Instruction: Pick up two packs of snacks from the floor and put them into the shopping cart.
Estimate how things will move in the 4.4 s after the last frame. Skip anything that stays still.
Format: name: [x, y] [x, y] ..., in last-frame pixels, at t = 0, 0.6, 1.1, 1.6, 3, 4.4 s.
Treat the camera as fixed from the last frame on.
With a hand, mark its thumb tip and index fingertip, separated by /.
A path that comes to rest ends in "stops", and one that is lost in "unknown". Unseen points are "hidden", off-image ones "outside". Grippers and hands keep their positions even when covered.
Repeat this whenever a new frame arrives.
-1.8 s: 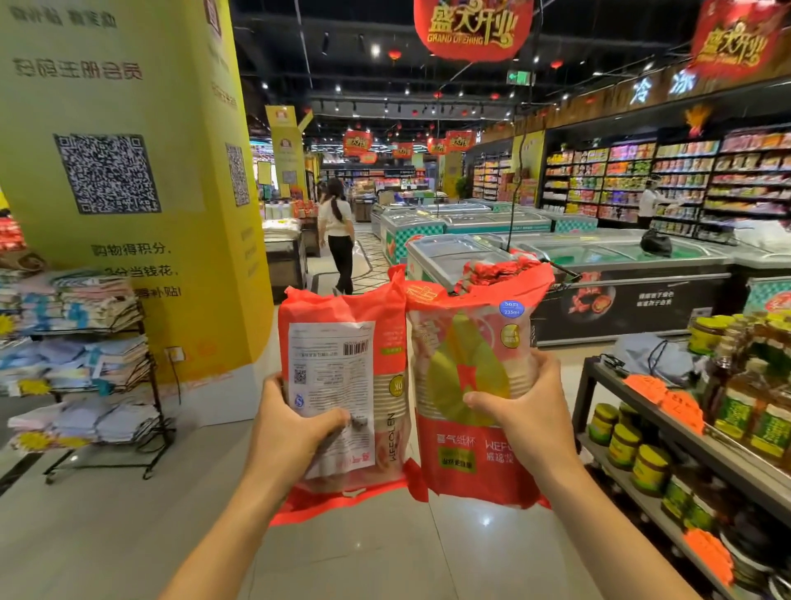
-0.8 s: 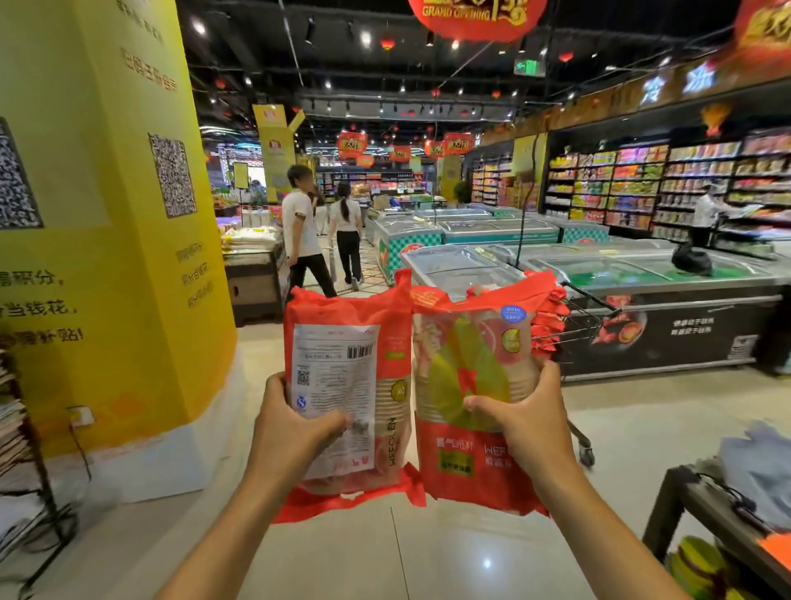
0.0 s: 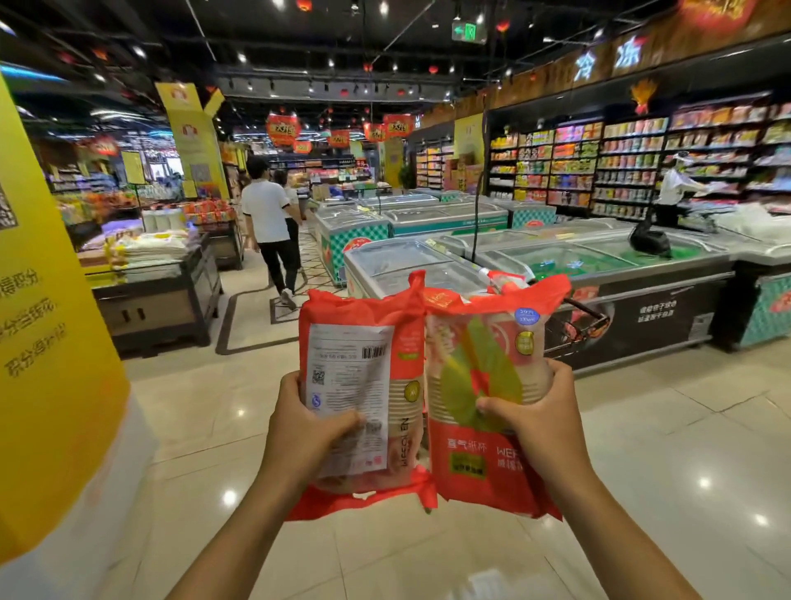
red pack with white label: [362, 396] [448, 302] [464, 281] [461, 267] [457, 281] [459, 257]
red pack with gold leaf design: [491, 396] [518, 301] [514, 283] [511, 267] [483, 279] [482, 249]
left hand: [363, 417]/[323, 376] [439, 329]/[412, 307] [462, 297]/[441, 288] [458, 283]/[443, 274] [455, 282]/[439, 294] [420, 254]/[396, 250]
right hand: [472, 403]/[524, 364] [507, 314]/[533, 298] [508, 289]/[529, 277] [508, 272]/[525, 262] [480, 277]/[490, 280] [417, 253]/[415, 240]

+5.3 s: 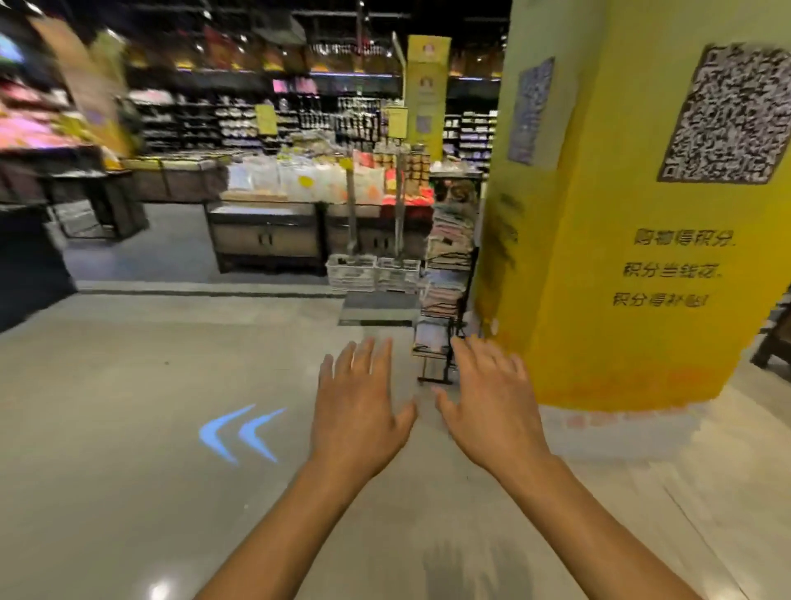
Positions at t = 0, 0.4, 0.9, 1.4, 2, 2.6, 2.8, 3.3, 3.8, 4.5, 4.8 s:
left hand: [415, 399]/[381, 349] [267, 326]/[232, 291] [107, 330]/[48, 306] outside outside outside outside outside outside outside outside
right hand: [431, 383]/[454, 332] [281, 328]/[291, 294] [125, 323]/[127, 294] outside outside outside outside outside outside outside outside

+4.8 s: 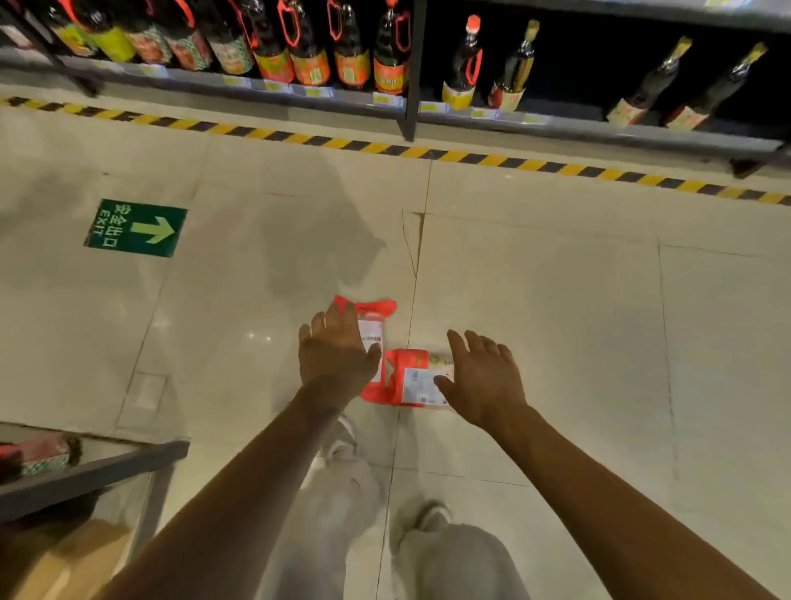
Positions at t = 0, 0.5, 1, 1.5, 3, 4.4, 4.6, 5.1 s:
red pack with white label: [367, 343] [367, 343] [357, 359] [211, 259] hidden hidden hidden hidden
red pack with white label: [428, 380] [428, 380] [443, 391] [501, 275] hidden hidden hidden hidden
left hand: [370, 350]/[343, 321] [367, 355]/[336, 339] [363, 359]/[335, 354] [243, 290]/[135, 262] unknown
right hand: [436, 375]/[454, 328] [415, 379]/[423, 343] [422, 390]/[431, 361] [477, 231]/[569, 177] unknown

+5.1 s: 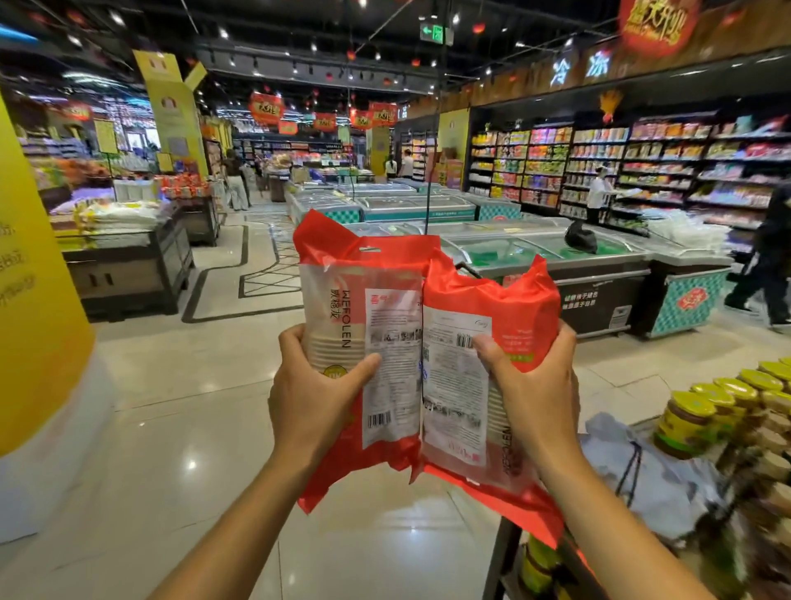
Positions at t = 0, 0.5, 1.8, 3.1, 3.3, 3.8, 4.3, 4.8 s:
red pack with white label: [365, 350] [371, 295] [385, 262] [404, 256] [405, 258] [409, 261] [420, 284] [417, 310]
red pack with white label: [488, 384] [437, 277] [413, 228] [429, 264] [429, 268] stops
left hand: [383, 357]/[323, 331] [383, 295]/[347, 277] [388, 254]/[373, 251] [406, 254]/[393, 253] [408, 256]/[394, 255] [410, 262]/[398, 257] [422, 286]/[412, 278] [429, 309]/[423, 306]
right hand: [475, 337]/[532, 317] [440, 282]/[473, 273] [424, 251]/[440, 246] [428, 300]/[428, 297] [428, 304]/[428, 300] [428, 302]/[426, 294] [434, 282]/[437, 273] [434, 284]/[436, 275]

